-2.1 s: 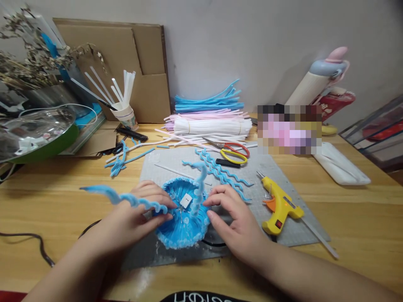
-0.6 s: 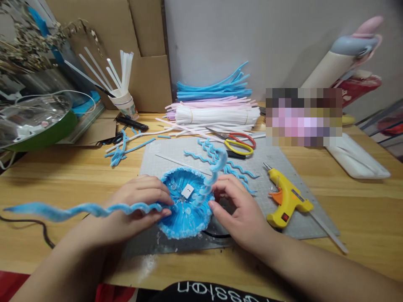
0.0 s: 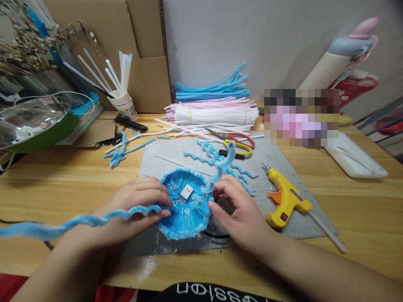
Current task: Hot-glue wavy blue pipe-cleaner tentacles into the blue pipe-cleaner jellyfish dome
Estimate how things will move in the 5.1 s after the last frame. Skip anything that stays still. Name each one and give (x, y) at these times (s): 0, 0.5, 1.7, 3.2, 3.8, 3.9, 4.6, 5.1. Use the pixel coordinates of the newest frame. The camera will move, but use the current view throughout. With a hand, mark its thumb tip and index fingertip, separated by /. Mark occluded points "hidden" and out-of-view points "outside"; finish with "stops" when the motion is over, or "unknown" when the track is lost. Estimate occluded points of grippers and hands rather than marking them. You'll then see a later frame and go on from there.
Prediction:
blue pipe-cleaner jellyfish dome: (184, 205) (184, 204) (183, 204) (173, 210) (174, 213) (174, 213) (180, 207) (181, 209)
wavy blue pipe-cleaner tentacle: (91, 221) (92, 225) (103, 241) (133, 165) (136, 167) (137, 167) (101, 192) (100, 197)
wavy blue pipe-cleaner tentacle: (218, 173) (213, 177) (219, 179) (162, 258) (166, 259) (160, 259) (171, 240) (166, 236)
left hand: (168, 212)/(172, 210) (167, 212)/(174, 208) (162, 213)/(171, 210) (159, 197)/(163, 195) (162, 195)/(168, 195) (162, 195)/(168, 194) (156, 189)/(162, 189) (157, 190)/(162, 191)
right hand: (212, 201)/(210, 198) (211, 202)/(210, 198) (212, 202)/(211, 202) (207, 237)/(211, 235) (201, 239)/(189, 205) (200, 239)/(192, 213) (200, 233)/(203, 222) (199, 238)/(204, 225)

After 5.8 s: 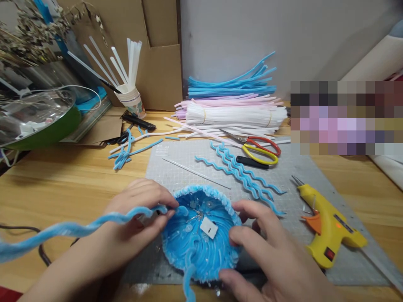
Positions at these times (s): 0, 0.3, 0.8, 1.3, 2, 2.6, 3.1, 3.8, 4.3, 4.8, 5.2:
wavy blue pipe-cleaner tentacle: (101, 221) (99, 223) (106, 243) (130, 253) (135, 253) (132, 254) (133, 255) (132, 255) (134, 254) (127, 254) (118, 261)
wavy blue pipe-cleaner tentacle: (188, 270) (189, 270) (187, 269) (186, 269) (187, 269) (189, 270) (188, 270) (189, 271) (189, 272) (189, 273) (195, 277)
left hand: (169, 210)/(175, 212) (169, 211)/(176, 212) (163, 216)/(175, 222) (173, 219)/(184, 222) (170, 213)/(181, 217) (174, 214)/(182, 219) (174, 216)/(182, 218) (175, 217)/(183, 218) (176, 216)/(182, 218) (176, 221)/(182, 216) (171, 232)/(182, 219)
right hand: (225, 269)/(229, 245) (230, 254)/(233, 237) (235, 249)/(228, 231) (232, 247)/(222, 227) (232, 248)/(222, 227) (231, 246)/(221, 228) (231, 247)/(221, 227) (231, 245)/(221, 227) (231, 245)/(221, 227) (229, 249)/(220, 227) (232, 251)/(223, 224)

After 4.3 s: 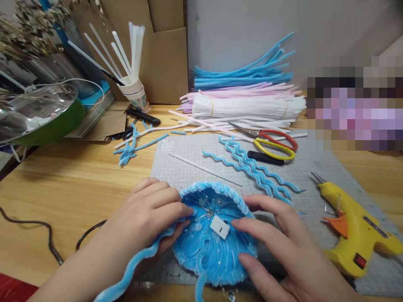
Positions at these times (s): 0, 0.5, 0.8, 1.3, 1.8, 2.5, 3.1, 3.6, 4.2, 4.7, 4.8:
blue pipe-cleaner jellyfish dome: (214, 234) (214, 234) (215, 234) (216, 233) (217, 234) (229, 254) (228, 257) (217, 234) (218, 231) (222, 240) (223, 243)
wavy blue pipe-cleaner tentacle: (142, 254) (135, 254) (125, 264) (151, 204) (167, 166) (200, 175) (220, 170) (221, 143) (240, 140) (240, 145) (236, 145)
wavy blue pipe-cleaner tentacle: (201, 275) (202, 276) (209, 283) outside outside outside outside (156, 299) (154, 254) (157, 287) (163, 284)
left hand: (185, 215)/(191, 216) (185, 220)/(192, 214) (181, 232)/(193, 219) unknown
right hand: (247, 246)/(236, 227) (245, 252)/(234, 227) (249, 254)/(238, 225) (242, 250)/(227, 210) (248, 245)/(229, 204) (264, 236)/(253, 212) (255, 228)/(241, 214) (248, 220)/(236, 192) (248, 217)/(235, 189) (250, 221)/(238, 192) (249, 221)/(237, 191)

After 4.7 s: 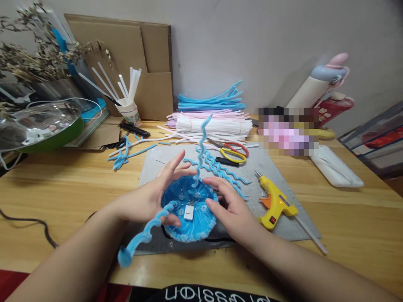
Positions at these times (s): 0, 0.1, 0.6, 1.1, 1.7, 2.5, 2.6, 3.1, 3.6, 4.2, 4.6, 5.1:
wavy blue pipe-cleaner tentacle: (201, 151) (199, 151) (198, 157) (173, 173) (178, 164) (189, 165) (188, 160) (185, 161) (145, 166) (141, 170) stops
wavy blue pipe-cleaner tentacle: (147, 231) (151, 231) (140, 195) (146, 188) (143, 189) (146, 241) (138, 207) (150, 245) (144, 242) (153, 241) (159, 242) (157, 242)
left hand: (182, 226)/(183, 153) (182, 224)/(184, 153) (179, 213)/(187, 157) (179, 211)/(192, 163) (180, 206)/(189, 159) (173, 185)/(184, 167) (184, 187)/(187, 172) (192, 193)/(190, 190) (187, 190)/(187, 191) (188, 187)/(188, 189) stops
right hand: (209, 200)/(202, 182) (208, 200)/(202, 181) (209, 201)/(200, 183) (207, 204)/(196, 190) (204, 205)/(197, 185) (208, 204)/(195, 186) (208, 204)/(195, 185) (207, 203)/(195, 185) (207, 204)/(196, 185) (207, 204)/(196, 184) (207, 205)/(196, 185) (207, 209)/(197, 199)

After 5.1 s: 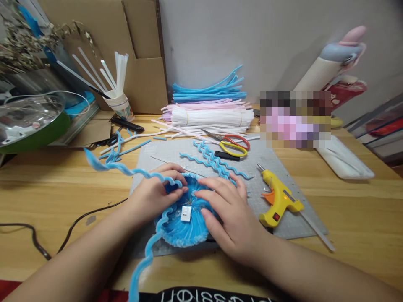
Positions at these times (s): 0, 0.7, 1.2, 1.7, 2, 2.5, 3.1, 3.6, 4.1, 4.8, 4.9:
wavy blue pipe-cleaner tentacle: (150, 248) (155, 251) (149, 243) (150, 241) (150, 241) (149, 240) (149, 243) (151, 245) stops
wavy blue pipe-cleaner tentacle: (217, 165) (217, 165) (217, 165) (217, 165) (218, 165) (215, 168) (211, 167) (212, 167) (218, 170) (222, 176) (218, 175)
wavy blue pipe-cleaner tentacle: (203, 162) (203, 162) (203, 162) (203, 162) (203, 162) (202, 164) (202, 164) (202, 164) (206, 172) (211, 174) (209, 174)
right hand: (205, 210)/(194, 199) (214, 220)/(200, 199) unknown

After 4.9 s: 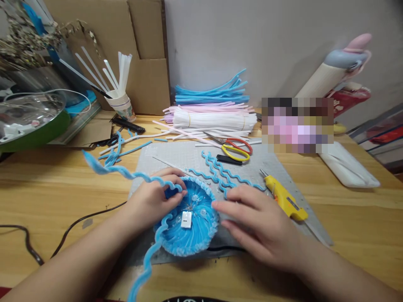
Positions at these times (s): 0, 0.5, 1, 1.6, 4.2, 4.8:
wavy blue pipe-cleaner tentacle: (130, 176) (128, 183) (133, 180) (134, 184) (128, 182) (126, 180)
wavy blue pipe-cleaner tentacle: (149, 254) (157, 259) (169, 262) (169, 263) (164, 258) (150, 253)
right hand: (227, 217)/(214, 209) (220, 226)/(211, 220) (211, 216)/(202, 205) (211, 214)/(200, 204) (225, 251)/(223, 260) (217, 215)/(214, 226)

